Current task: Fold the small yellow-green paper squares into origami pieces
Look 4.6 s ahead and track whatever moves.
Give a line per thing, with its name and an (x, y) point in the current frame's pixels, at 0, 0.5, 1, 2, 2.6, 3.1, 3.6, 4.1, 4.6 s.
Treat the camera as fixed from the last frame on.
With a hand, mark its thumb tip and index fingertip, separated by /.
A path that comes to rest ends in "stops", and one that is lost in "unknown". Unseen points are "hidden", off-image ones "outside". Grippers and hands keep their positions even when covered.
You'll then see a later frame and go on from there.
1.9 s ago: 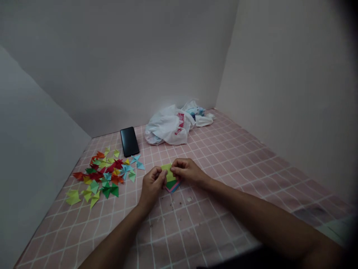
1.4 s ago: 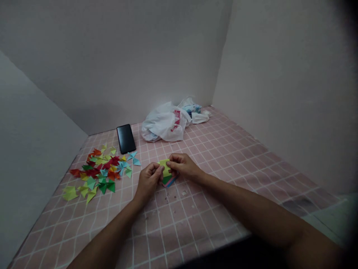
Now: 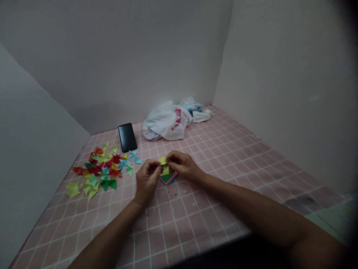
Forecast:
small yellow-green origami paper: (163, 161) (163, 163) (163, 164) (162, 163) (164, 167) stops
left hand: (161, 166)/(160, 165) (160, 168)/(161, 167) (164, 167)/(160, 162) (166, 168)/(158, 159) (166, 167)/(165, 167) (169, 169)/(168, 170) (167, 171)/(167, 169) (165, 169)/(164, 168) (166, 166)/(166, 169)
right hand: (167, 165)/(167, 163) (167, 164)/(167, 162) (170, 164)/(167, 164) (167, 164)/(167, 165) (166, 166)/(168, 166) (167, 168)/(168, 168) (169, 167)/(168, 169) stops

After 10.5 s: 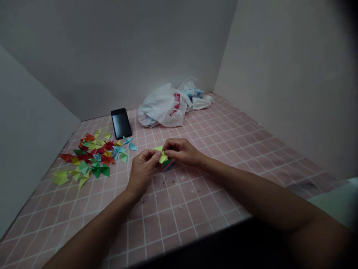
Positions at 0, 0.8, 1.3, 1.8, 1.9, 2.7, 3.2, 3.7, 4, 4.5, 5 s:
small yellow-green origami paper: (161, 155) (162, 154) (162, 153) (158, 150) stops
left hand: (163, 152)/(162, 155) (161, 151)/(159, 154) (161, 150)/(160, 152) (157, 149)/(155, 150) (157, 149)/(155, 150) (160, 151)/(157, 152) (164, 153)/(160, 153) (160, 150)/(155, 152) (164, 153)/(158, 152) (163, 154)/(158, 154) (161, 152)/(155, 153)
right hand: (164, 154)/(165, 155) (166, 150)/(168, 153) (166, 148)/(168, 152) (161, 156)/(158, 154) (160, 156)/(157, 154) (163, 150)/(163, 151) (163, 150)/(166, 152) (163, 150)/(165, 151) (164, 150)/(168, 152) (164, 151)/(169, 153) (166, 146)/(169, 148)

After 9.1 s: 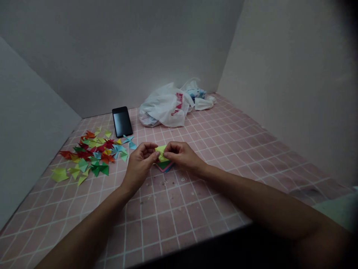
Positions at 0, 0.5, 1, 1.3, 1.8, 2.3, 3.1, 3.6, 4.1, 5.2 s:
left hand: (161, 152)/(157, 147) (162, 152)/(158, 154) (164, 152)/(159, 155) (164, 153)/(160, 154) (163, 151)/(159, 153) (162, 152)/(159, 155) (164, 153)/(161, 157) (163, 154)/(159, 158) (164, 155)/(160, 158) (165, 155)/(159, 153)

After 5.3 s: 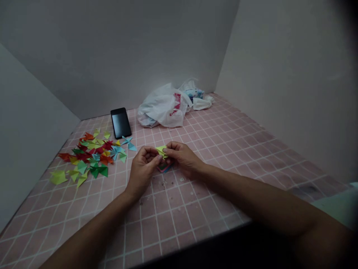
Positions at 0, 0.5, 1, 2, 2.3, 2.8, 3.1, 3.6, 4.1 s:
left hand: (164, 156)/(157, 154) (163, 155)/(161, 153) (160, 156)/(165, 155) (160, 154)/(160, 155) (160, 154)/(159, 152) (156, 152)/(155, 153) (159, 152)/(157, 151) (155, 152)/(156, 152) (158, 153)/(157, 154)

